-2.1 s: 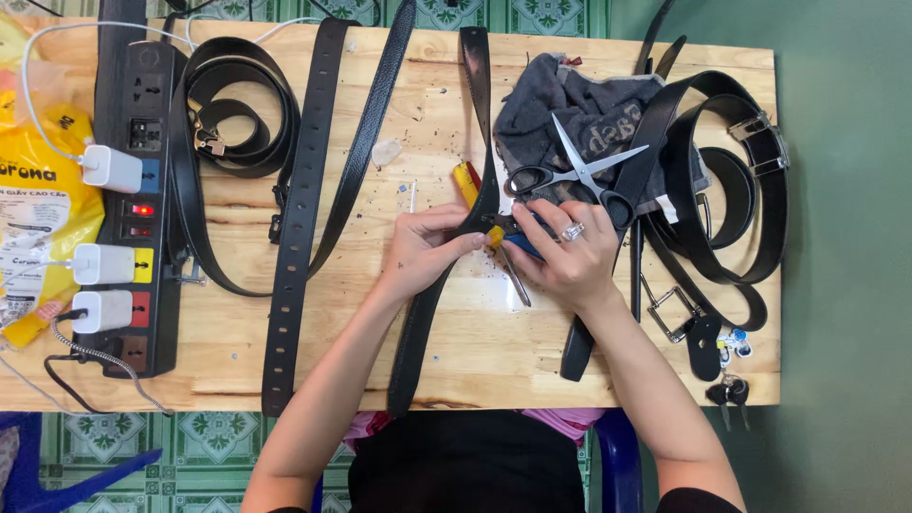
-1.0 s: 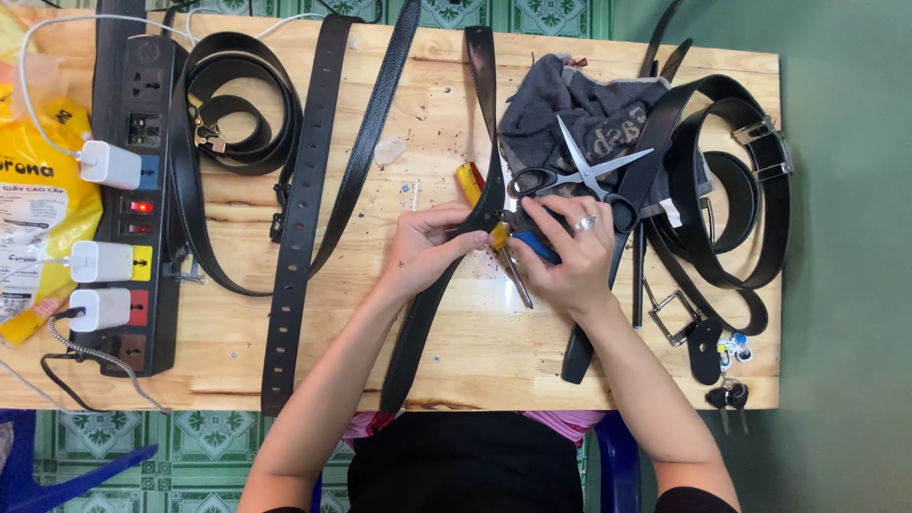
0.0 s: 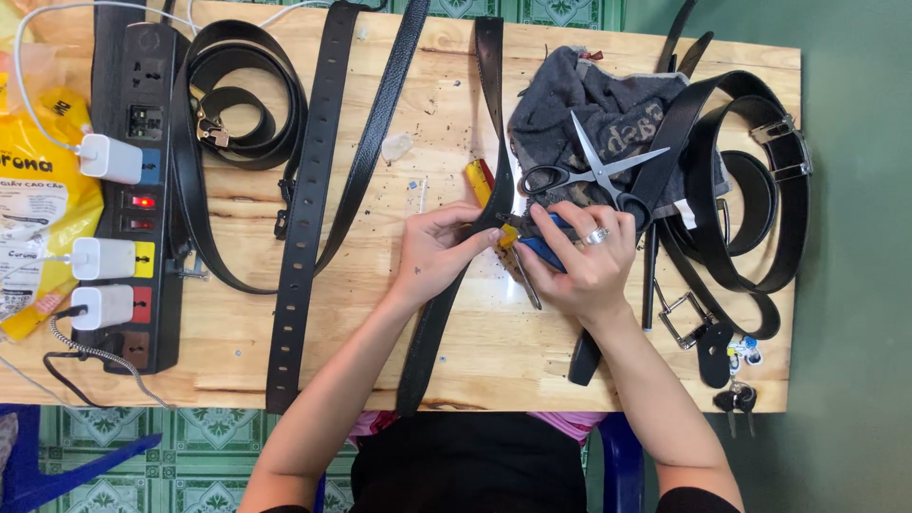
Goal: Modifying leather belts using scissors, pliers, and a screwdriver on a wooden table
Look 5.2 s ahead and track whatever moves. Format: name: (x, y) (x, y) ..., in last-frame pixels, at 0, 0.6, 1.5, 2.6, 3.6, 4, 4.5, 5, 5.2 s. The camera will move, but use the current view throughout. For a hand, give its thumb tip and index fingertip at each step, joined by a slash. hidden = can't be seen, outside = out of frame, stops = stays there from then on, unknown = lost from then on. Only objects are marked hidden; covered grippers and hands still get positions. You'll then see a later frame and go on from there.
blue-handled pliers: (540, 238) (538, 240) (542, 242) (537, 246) (560, 238) (545, 243) stops
right hand: (517, 236)/(531, 208) (516, 238)/(531, 209) (516, 241)/(534, 210) (521, 244)/(536, 218) (540, 234)/(539, 210) (520, 238)/(535, 210) stops

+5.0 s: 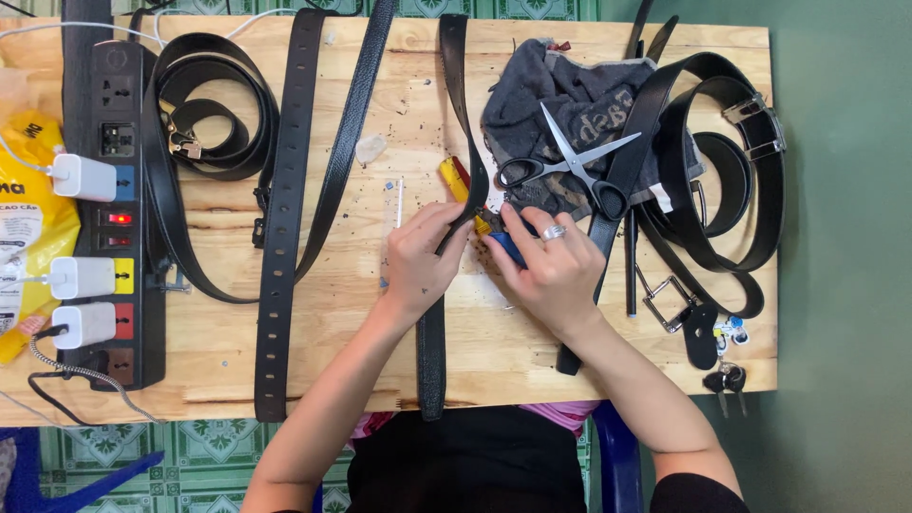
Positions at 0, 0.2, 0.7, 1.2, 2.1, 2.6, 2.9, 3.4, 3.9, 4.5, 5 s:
black leather belt strap: (469, 211) (467, 211) (465, 208) (468, 208) (470, 210) (447, 218) (444, 221) (425, 224) stops
blue-handled pliers: (510, 234) (513, 235) (518, 233) (515, 234) (514, 234) (492, 223) (499, 238) (478, 238) (462, 242) (478, 226) (481, 236)
left hand: (469, 219)/(475, 205) (472, 219)/(470, 203) (474, 220)/(470, 202) (470, 218)/(473, 195) (462, 219)/(471, 198) (445, 219)/(450, 199) (444, 222)/(450, 201) (433, 219)/(436, 192) (432, 214)/(436, 190) (424, 216)/(430, 191) (431, 224)/(437, 196)
right hand: (491, 231)/(504, 207) (495, 232)/(499, 211) (493, 229)/(506, 197) (492, 228)/(505, 204) (491, 257)/(506, 205) (495, 231)/(491, 223) (499, 219)/(490, 217) (486, 263)/(466, 220) (454, 261)/(449, 213) (465, 210)/(467, 232) (458, 232)/(458, 225)

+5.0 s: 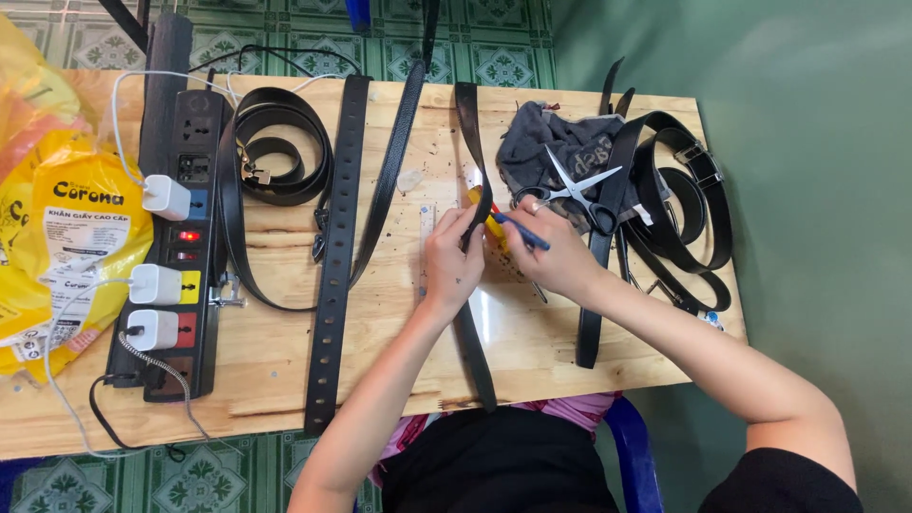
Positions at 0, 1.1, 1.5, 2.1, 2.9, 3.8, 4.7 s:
black leather belt strap: (475, 224) (456, 218) (463, 216) (473, 217) (477, 222) (480, 222) (466, 219)
blue-handled pliers: (523, 231) (543, 213) (528, 215) (526, 217) (522, 217) (520, 228) (510, 225)
left hand: (479, 224)/(486, 201) (466, 211)/(466, 188) (474, 211)/(472, 187) (484, 213)/(485, 188) (483, 222)/(489, 197) (480, 223)/(488, 198) (471, 219)/(475, 199)
right hand: (506, 227)/(501, 225) (548, 221)/(536, 197) (529, 246)/(518, 212) (533, 242)/(518, 212) (517, 232)/(511, 213) (522, 228)/(507, 219) (516, 219)/(509, 213)

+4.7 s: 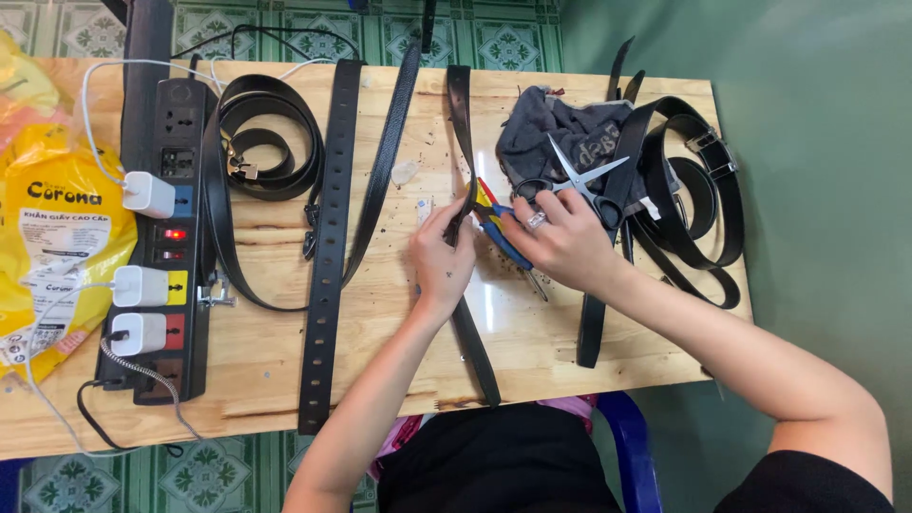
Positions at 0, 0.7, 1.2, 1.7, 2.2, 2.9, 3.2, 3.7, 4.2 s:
black leather belt strap: (460, 218) (458, 219) (462, 220) (463, 220) (458, 219) (462, 218) (473, 216) (472, 215) (483, 210)
blue-handled pliers: (506, 227) (500, 216) (504, 220) (517, 214) (500, 219) (504, 215) (513, 223) (509, 227) (527, 226)
left hand: (465, 218)/(470, 197) (463, 216)/(466, 195) (467, 218)/(470, 192) (467, 215)/(472, 192) (461, 217)/(464, 192) (467, 215)/(470, 188) (470, 221)/(475, 196) (472, 216)/(476, 189) (481, 214)/(485, 186)
right hand: (512, 221)/(505, 215) (506, 230)/(501, 218) (490, 224)/(507, 225) (507, 215)/(520, 188) (502, 233)/(490, 205) (508, 220)/(499, 211) (507, 201)/(496, 203) (506, 250)/(500, 206) (533, 203)/(506, 225)

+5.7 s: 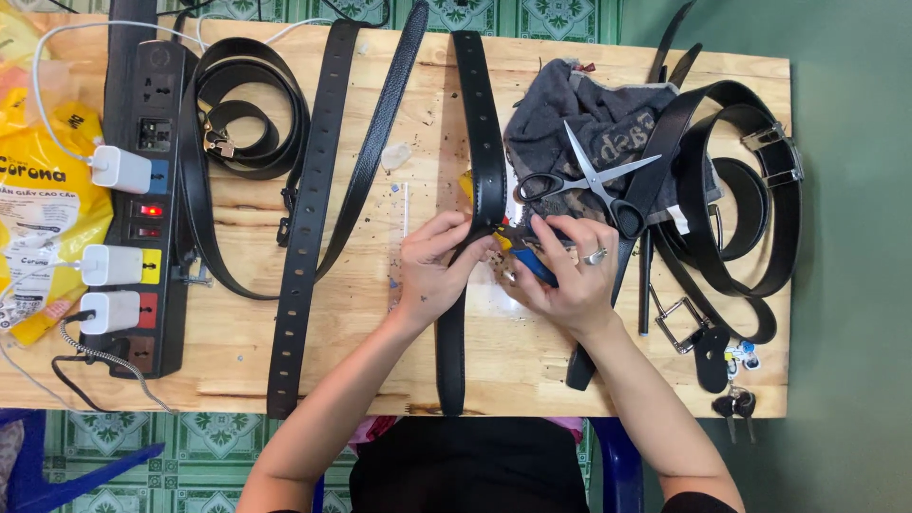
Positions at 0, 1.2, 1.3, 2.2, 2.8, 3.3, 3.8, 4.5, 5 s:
left hand: (491, 235)/(490, 214) (491, 236)/(494, 218) (491, 236)/(495, 216) (495, 235)/(497, 223) (494, 237)/(496, 214) (490, 235)/(495, 212) (488, 234)/(495, 214) (471, 222)/(477, 224) (491, 231)/(491, 241)
right hand: (512, 262)/(535, 217) (520, 259)/(529, 222) (530, 252)/(532, 219) (516, 254)/(534, 223) stops

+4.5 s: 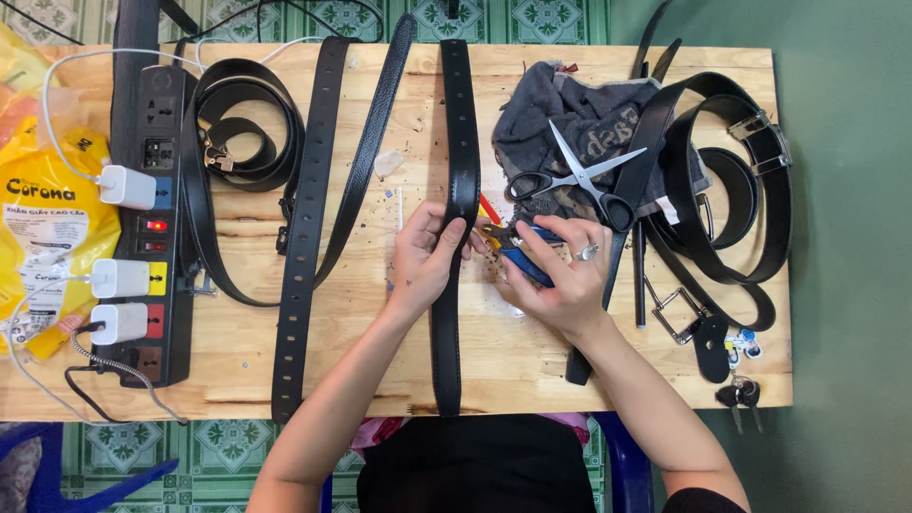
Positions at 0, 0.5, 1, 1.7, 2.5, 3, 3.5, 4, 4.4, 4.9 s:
black leather belt strap: (459, 224) (476, 224) (474, 224) (476, 224) stops
left hand: (459, 220)/(466, 222) (478, 227)/(478, 237) (472, 226)/(475, 234) (473, 228)/(476, 236) (480, 233)/(483, 231) stops

